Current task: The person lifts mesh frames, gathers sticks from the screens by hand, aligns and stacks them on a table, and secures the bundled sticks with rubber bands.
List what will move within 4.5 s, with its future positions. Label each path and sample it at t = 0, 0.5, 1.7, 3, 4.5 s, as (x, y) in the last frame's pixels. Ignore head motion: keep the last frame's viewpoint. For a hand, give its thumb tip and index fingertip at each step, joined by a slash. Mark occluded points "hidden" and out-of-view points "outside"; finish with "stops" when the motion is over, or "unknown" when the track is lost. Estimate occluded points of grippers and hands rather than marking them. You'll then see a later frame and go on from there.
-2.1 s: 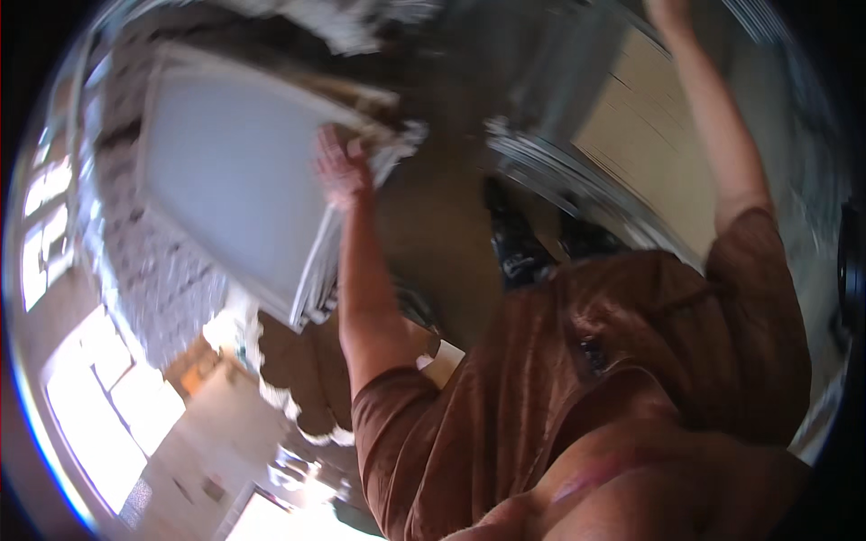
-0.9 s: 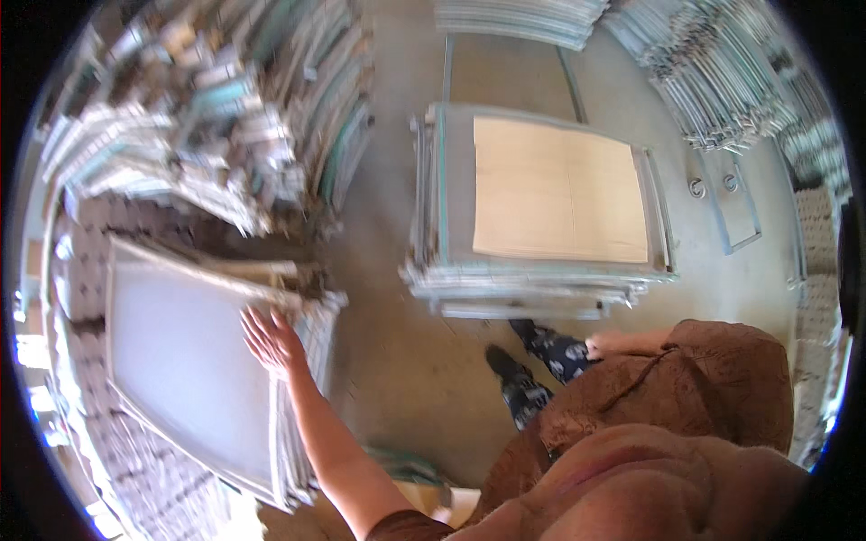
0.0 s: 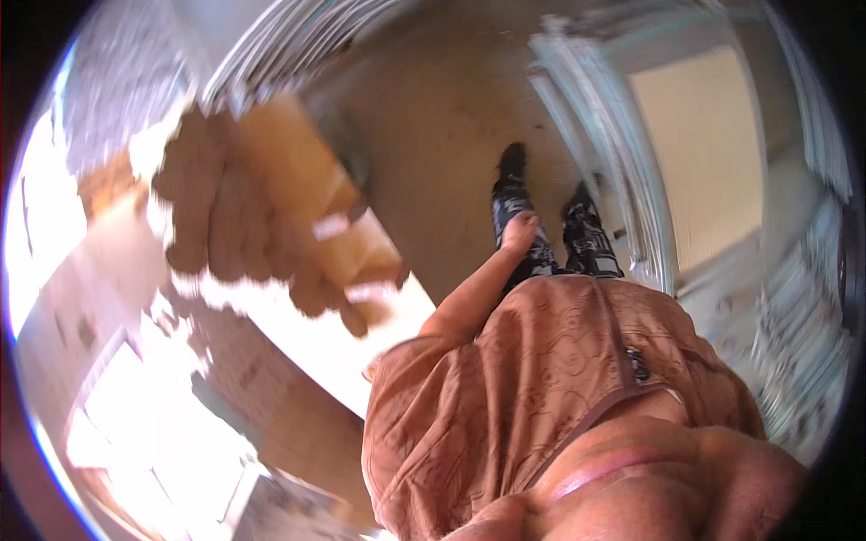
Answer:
bunch of thin tan sticks: (704, 156) (704, 156) (694, 145) (679, 148) (703, 149)
left hand: (540, 217)/(540, 216) (556, 223)/(555, 218) (651, 181)/(640, 180) (688, 174)/(679, 185) (698, 144)/(711, 126)
right hand: (594, 374)/(588, 372) (584, 293)/(579, 292) (756, 142)/(760, 145) (743, 167)/(747, 170) (703, 178)/(723, 178)

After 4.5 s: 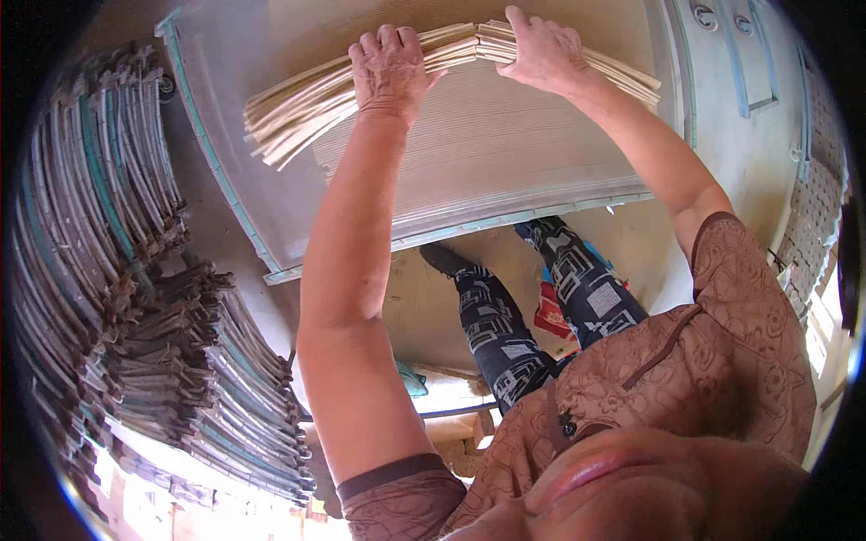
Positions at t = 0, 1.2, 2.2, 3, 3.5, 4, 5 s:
green-edged mesh frame: (440, 108) (440, 108) (440, 108) (440, 108) outside outside (186, 520)
bunch of thin tan sticks: (453, 51) (412, 151) (459, 428) (446, 422) stops
left hand: (438, 73)/(402, 38) (421, 158)/(406, 153) (458, 439)/(455, 420) (453, 421)/(456, 418) (469, 236)/(480, 193) (474, 158)/(477, 152) outside/(294, 526)
right hand: (507, 70)/(515, 18) (402, 133)/(405, 99) (462, 434)/(444, 419) (422, 413)/(414, 408) (735, 57)/(752, 57) (720, 77)/(711, 73) (417, 498)/(399, 470)

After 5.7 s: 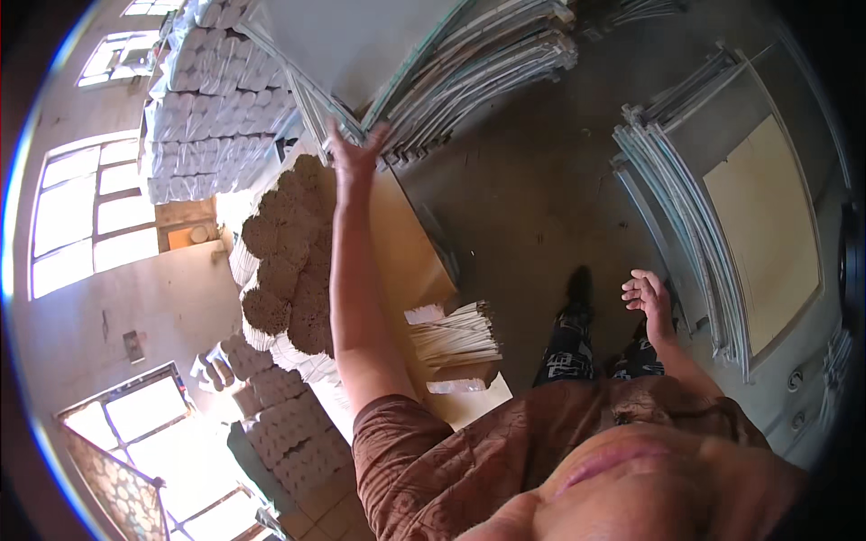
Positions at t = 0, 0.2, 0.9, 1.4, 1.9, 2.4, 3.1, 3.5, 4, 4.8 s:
green-edged mesh frame: (359, 38) (348, 52) outside outside hidden hidden hidden hidden hidden hidden
bunch of thin tan sticks: (765, 230) (765, 230) (765, 230) (765, 230) (765, 230) (775, 213) (793, 219) (771, 225) (769, 225) (781, 215)
left hand: (344, 129)/(312, 112) (382, 148)/(347, 124) (542, 217)/(541, 212) (715, 262)/(710, 273) (708, 255)/(704, 266) (727, 239)/(726, 255) (736, 255)/(728, 265) (747, 253)/(740, 264) (737, 271)/(733, 259) (738, 219)/(754, 198)
right hand: (644, 276)/(631, 272) (642, 281)/(633, 277) (710, 268)/(706, 268) (787, 231)/(789, 230) (781, 185)/(787, 185) (747, 195)/(752, 198) (807, 208)/(798, 206) (765, 259)/(770, 249) (737, 278)/(760, 250) (743, 251)/(763, 237)

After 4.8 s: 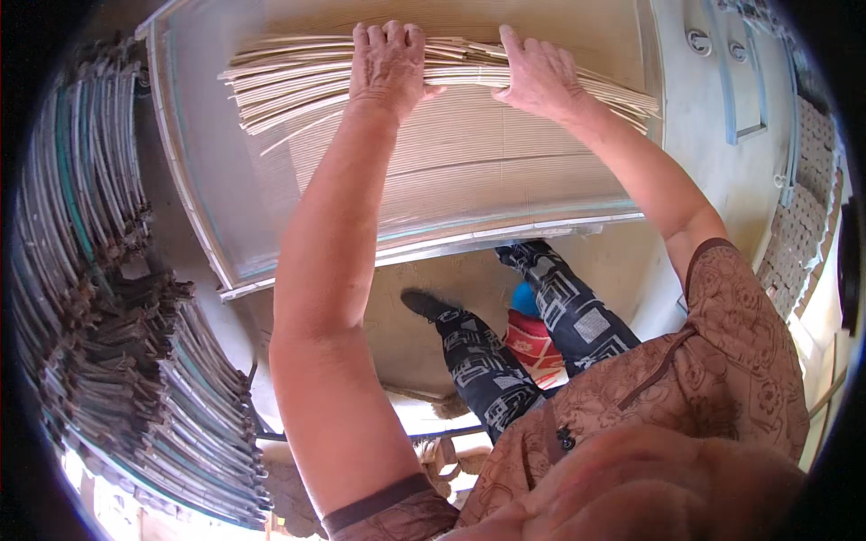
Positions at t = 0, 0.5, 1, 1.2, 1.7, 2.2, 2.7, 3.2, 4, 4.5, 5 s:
bunch of thin tan sticks: (440, 68) (400, 57) (373, 170) (352, 205) (362, 262) (377, 469) (417, 481) (400, 488) (402, 473) stops
left hand: (437, 84)/(414, 23) (399, 78)/(349, 53) (500, 195)/(480, 140) (438, 212)/(378, 206) (390, 197)/(389, 181) (401, 440)/(409, 424) (430, 480)/(426, 459) (414, 459)/(409, 460) (418, 446)/(406, 448) (403, 394)/(404, 371) (380, 271)/(392, 244)
right hand: (505, 90)/(507, 29) (473, 46)/outside (346, 92)/(335, 25) (357, 70)/(382, 42) (411, 140)/(407, 123) (405, 431)/(397, 404) (427, 470)/(412, 457) (397, 448)/(387, 447) (412, 441)/(401, 438) (493, 243)/(504, 219) (674, 138)/(675, 142)

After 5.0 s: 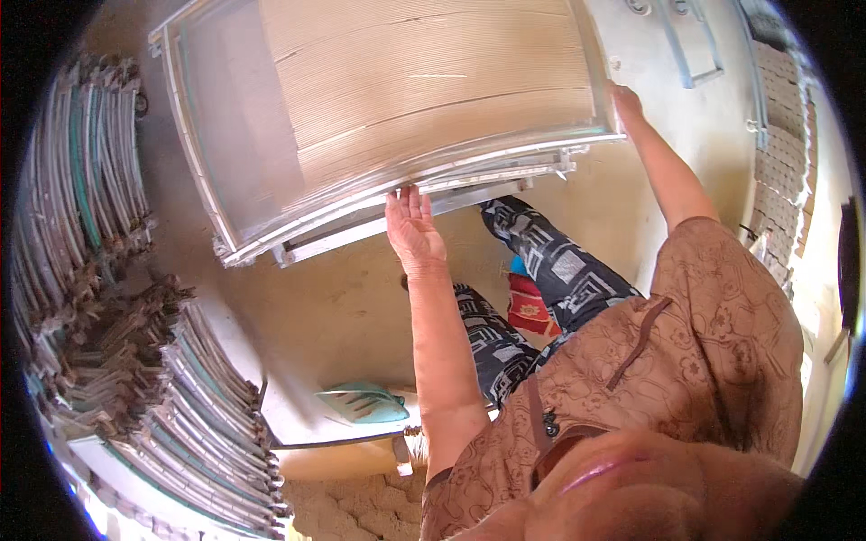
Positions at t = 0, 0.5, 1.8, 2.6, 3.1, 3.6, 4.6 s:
white-edged mesh frame: (399, 88) (379, 127) outside (172, 464) (193, 501) (120, 492) (120, 492)
left hand: (386, 199)/(392, 188) (383, 223)/(398, 207) outside (212, 538)/(215, 527) (257, 519)/(252, 517) (395, 372)/(397, 354) (456, 169)/(466, 167)
right hand: (604, 82)/(610, 88) (653, 105)/(640, 110) (407, 435)/(399, 417) (414, 416)/(409, 395) (409, 401)/(405, 390) (447, 259)/(447, 243) outside

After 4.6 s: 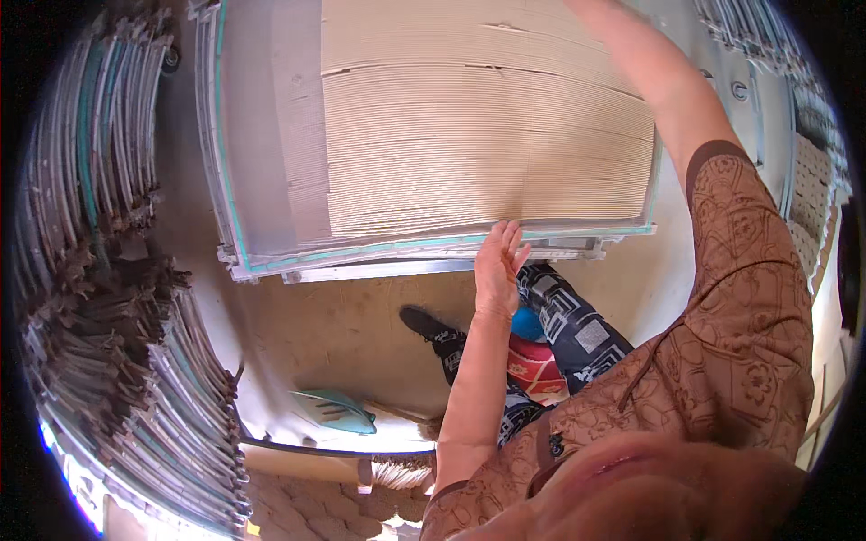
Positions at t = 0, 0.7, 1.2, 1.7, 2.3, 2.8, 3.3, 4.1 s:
bunch of thin tan sticks: (484, 122) (486, 111) (456, 130) (476, 118) (482, 111) (474, 83) (475, 76) (458, 139)
left hand: (490, 231)/(498, 224) (511, 156)/(521, 164) (531, 153)/(541, 160) (540, 132)/(547, 145) (469, 139)/(471, 53) (468, 109)/(470, 25) (452, 97)/(419, 56) (497, 220)/(444, 201)
right hand: outside (470, 52)/(482, 50) (552, 38)/(564, 30) (554, 154)/(551, 98) (536, 140)/(546, 89) (520, 120)/(538, 76) (525, 101)/(540, 58) (446, 78)/(460, 66)

